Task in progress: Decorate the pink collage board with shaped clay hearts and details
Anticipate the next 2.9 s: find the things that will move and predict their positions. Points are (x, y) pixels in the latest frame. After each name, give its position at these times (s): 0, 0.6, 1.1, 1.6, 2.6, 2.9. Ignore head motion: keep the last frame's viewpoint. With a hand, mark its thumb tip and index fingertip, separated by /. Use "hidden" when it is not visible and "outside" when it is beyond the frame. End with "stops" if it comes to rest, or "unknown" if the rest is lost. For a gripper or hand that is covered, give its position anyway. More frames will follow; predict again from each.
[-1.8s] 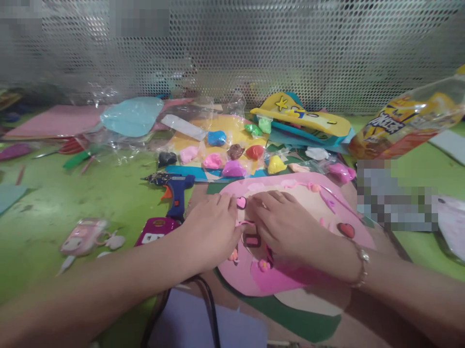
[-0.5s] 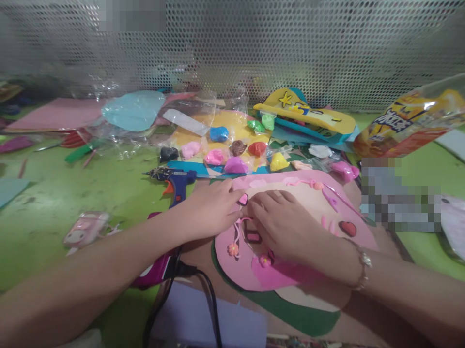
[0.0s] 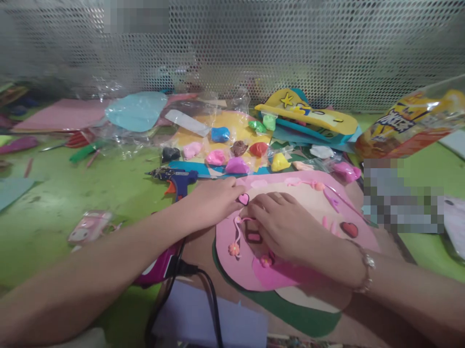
left hand: (242, 203)/(242, 198) (242, 204)/(245, 188) (240, 194)/(242, 189) unknown
right hand: (258, 228)/(254, 220) (260, 226)/(255, 220) (261, 227)/(256, 217) (255, 227)/(255, 217) (265, 216)/(261, 206) (347, 182)/(356, 192)

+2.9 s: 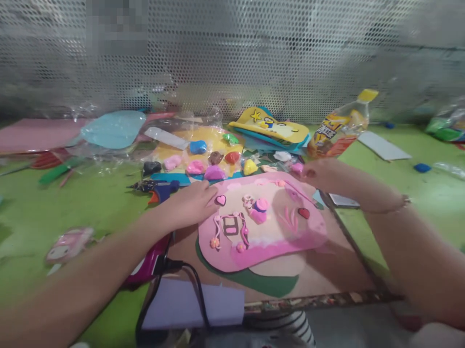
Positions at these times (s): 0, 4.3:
thin pink clay tool: (302, 192) (238, 197)
left hand: (220, 207)/(217, 202) (214, 193)/(215, 191)
right hand: (299, 179)/(306, 185) (252, 210)/(241, 206)

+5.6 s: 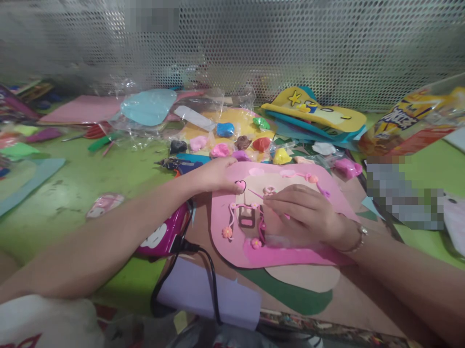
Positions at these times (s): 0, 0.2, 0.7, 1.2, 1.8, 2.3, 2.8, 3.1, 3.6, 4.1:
thin pink clay tool: (264, 198) (263, 195) (269, 185) (268, 187) (263, 192) (262, 194) (261, 195) (260, 196) (263, 191) (260, 198)
left hand: (244, 190)/(239, 175) (244, 190)/(239, 175) (246, 188)/(241, 171) (246, 190)/(241, 171) (246, 189)/(240, 171) (243, 193)/(240, 175) (242, 194)/(245, 169) (247, 191)/(244, 170) (247, 179)/(243, 175) (248, 177)/(243, 176)
right hand: (277, 218)/(266, 208) (279, 212)/(266, 205) (285, 200)/(270, 196) (283, 198)/(271, 194) (278, 207)/(264, 200) (277, 210)/(263, 203) (277, 209)/(261, 202) (277, 208)/(261, 203) (277, 203)/(263, 198) (276, 211)/(262, 207)

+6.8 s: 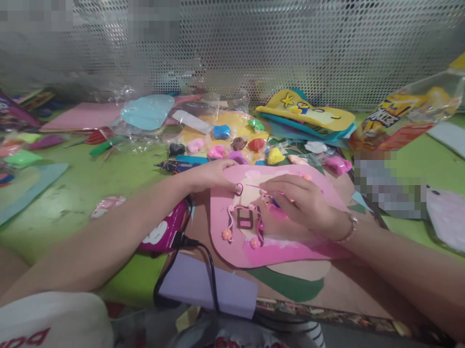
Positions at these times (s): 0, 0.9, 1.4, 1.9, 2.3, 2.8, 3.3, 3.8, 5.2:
pink collage board: (284, 215) (282, 214) (281, 214) (281, 214) (282, 214) (281, 214) (278, 214) (273, 221) (267, 199)
thin pink clay tool: (261, 188) (250, 197) (250, 196) (249, 198) (249, 199) (249, 198) (252, 211) (340, 138) hidden
left hand: (244, 192)/(243, 172) (239, 197)/(249, 166) (239, 196)/(249, 166) (237, 198)/(249, 166) (237, 197)/(251, 166) (237, 198)/(250, 166) (241, 191)/(244, 166) (240, 193)/(246, 174) (233, 162)/(233, 161)
right hand: (272, 196)/(260, 193) (259, 223)/(250, 204) (258, 222)/(250, 203) (259, 227)/(250, 206) (259, 229)/(249, 207) (258, 231)/(249, 204) (268, 220)/(254, 221) (342, 139)/(327, 152) (323, 171)/(320, 164)

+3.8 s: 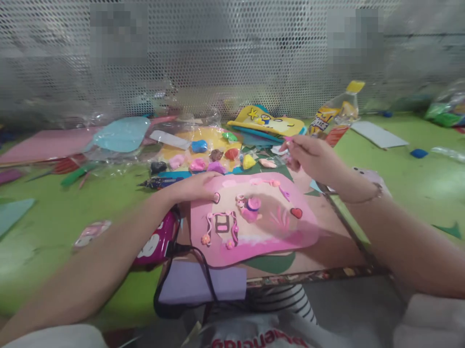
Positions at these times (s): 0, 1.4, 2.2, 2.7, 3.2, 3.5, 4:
pink collage board: (254, 217) (247, 200) (248, 185) (252, 177) (253, 195) (250, 203) (255, 208)
left hand: (222, 198)/(226, 180) (212, 172)/(213, 171) (204, 158)/(206, 158) unknown
right hand: (287, 145)/(281, 155) (286, 169)/(283, 164) (287, 177)/(281, 170) (288, 172)/(283, 165) unknown

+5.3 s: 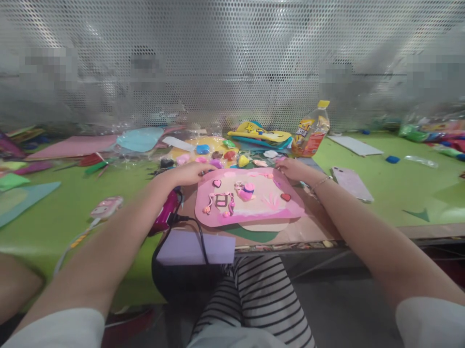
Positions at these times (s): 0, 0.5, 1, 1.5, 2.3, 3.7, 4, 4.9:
brown clay in clear wrapper: (217, 156) (217, 156) (217, 156) (217, 156) (217, 156) (215, 150) (218, 153) (232, 170)
left hand: (213, 182)/(217, 175) (210, 183)/(213, 175) (210, 184)/(214, 175) (213, 184)/(217, 176) (216, 171)/(217, 162) (222, 155)/(218, 152) unknown
right hand: (282, 169)/(274, 170) (279, 170)/(276, 172) (276, 169)/(272, 164) (284, 169)/(276, 172) (281, 170)/(277, 172) (276, 167)/(275, 162) (276, 161)/(275, 159) (255, 175)/(246, 171)

